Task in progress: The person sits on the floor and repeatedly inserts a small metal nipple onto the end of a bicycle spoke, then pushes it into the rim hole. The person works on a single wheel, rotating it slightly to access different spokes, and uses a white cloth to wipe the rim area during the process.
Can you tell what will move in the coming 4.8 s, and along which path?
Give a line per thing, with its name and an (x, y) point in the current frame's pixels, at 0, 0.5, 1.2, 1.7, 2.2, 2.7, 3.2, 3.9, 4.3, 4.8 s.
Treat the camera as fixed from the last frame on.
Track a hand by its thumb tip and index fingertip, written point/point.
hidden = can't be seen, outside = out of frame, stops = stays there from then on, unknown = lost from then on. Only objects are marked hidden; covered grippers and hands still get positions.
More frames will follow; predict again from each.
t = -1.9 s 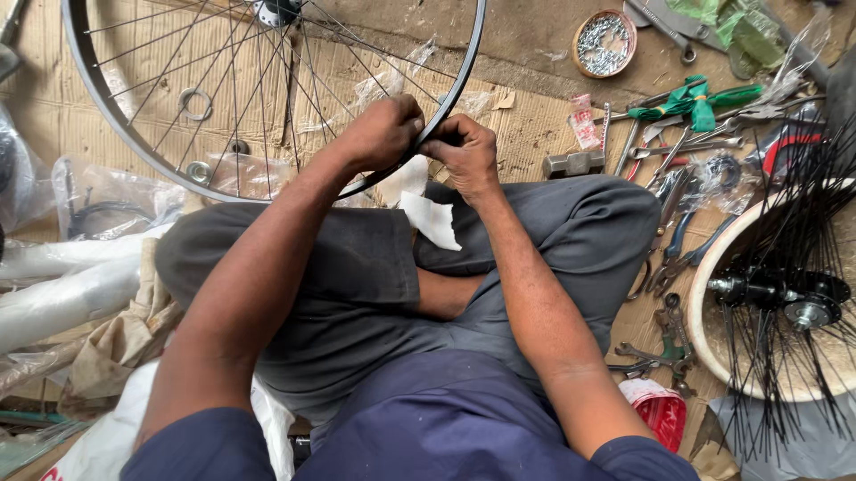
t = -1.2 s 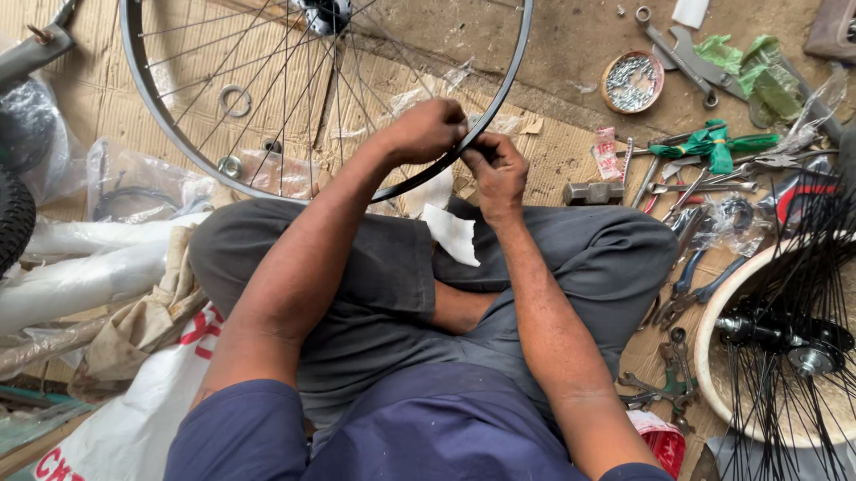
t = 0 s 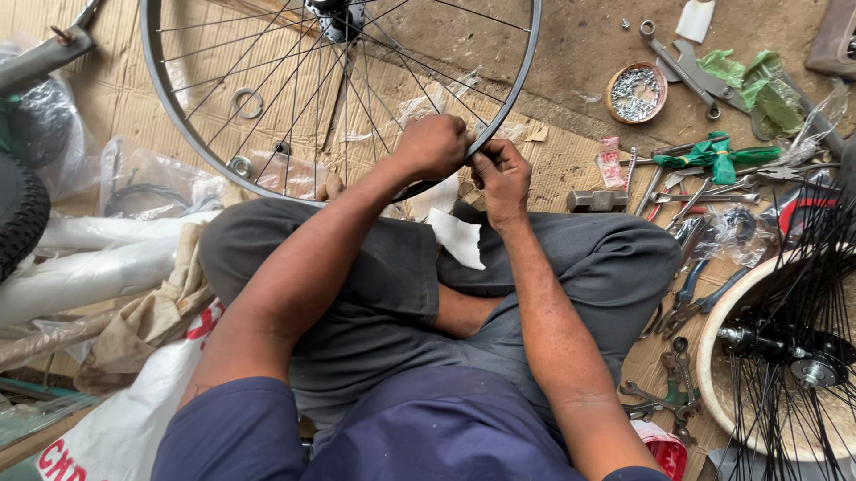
grey-rimmed spoked bicycle wheel: (340, 27) (335, 35) (334, 48) (340, 56) (340, 64) stops
left hand: (473, 134)/(457, 145) (461, 145)/(453, 150) (447, 174)/(434, 179) (443, 183)/(434, 187) (411, 191)/(397, 195) (421, 179)/(418, 179) (450, 144)/(440, 146) (461, 132)/(453, 134) (464, 136)/(461, 146) (464, 138)/(456, 144)
right hand: (474, 156)/(476, 154) (504, 166)/(505, 146) (532, 149)/(531, 142) (516, 149)/(519, 145) (478, 155)/(481, 150) (464, 159)/(466, 154) (474, 168)/(472, 160) (468, 150)/(470, 149) (471, 154)/(476, 150) (466, 161)/(475, 159)

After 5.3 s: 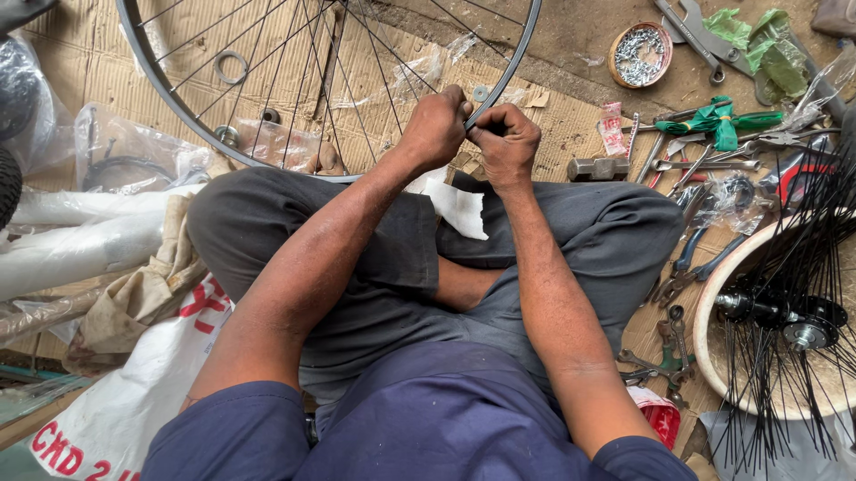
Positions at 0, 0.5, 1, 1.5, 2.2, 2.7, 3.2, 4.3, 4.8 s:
grey-rimmed spoked bicycle wheel: (329, 11) (325, 15) (330, 3) outside outside outside outside outside outside

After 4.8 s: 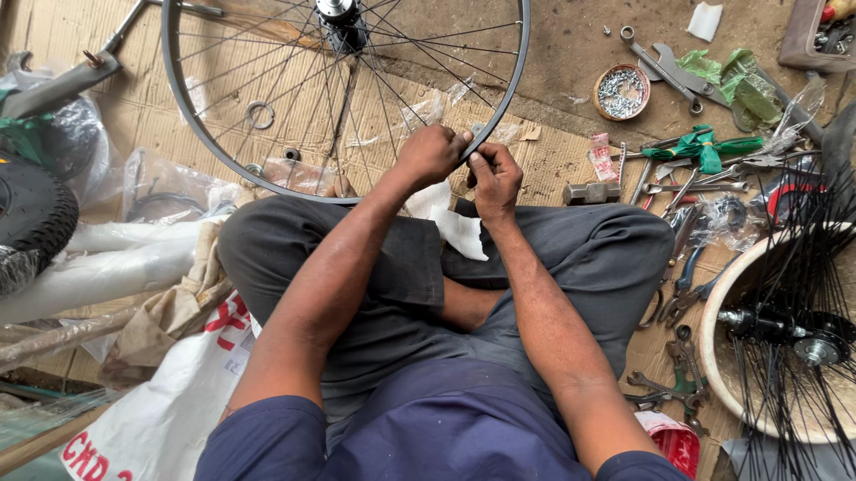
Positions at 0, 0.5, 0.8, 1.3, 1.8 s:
grey-rimmed spoked bicycle wheel: (345, 33) (309, 5) hidden hidden hidden
left hand: (470, 139)/(449, 158) (407, 123)/(408, 119) (285, 12)/(290, 6) (410, 38)/(401, 27) (391, 212)/(385, 190)
right hand: (476, 156)/(475, 155) (499, 147)/(498, 144) (502, 174)/(501, 170) (503, 240)/(504, 236) (495, 166)/(497, 157)

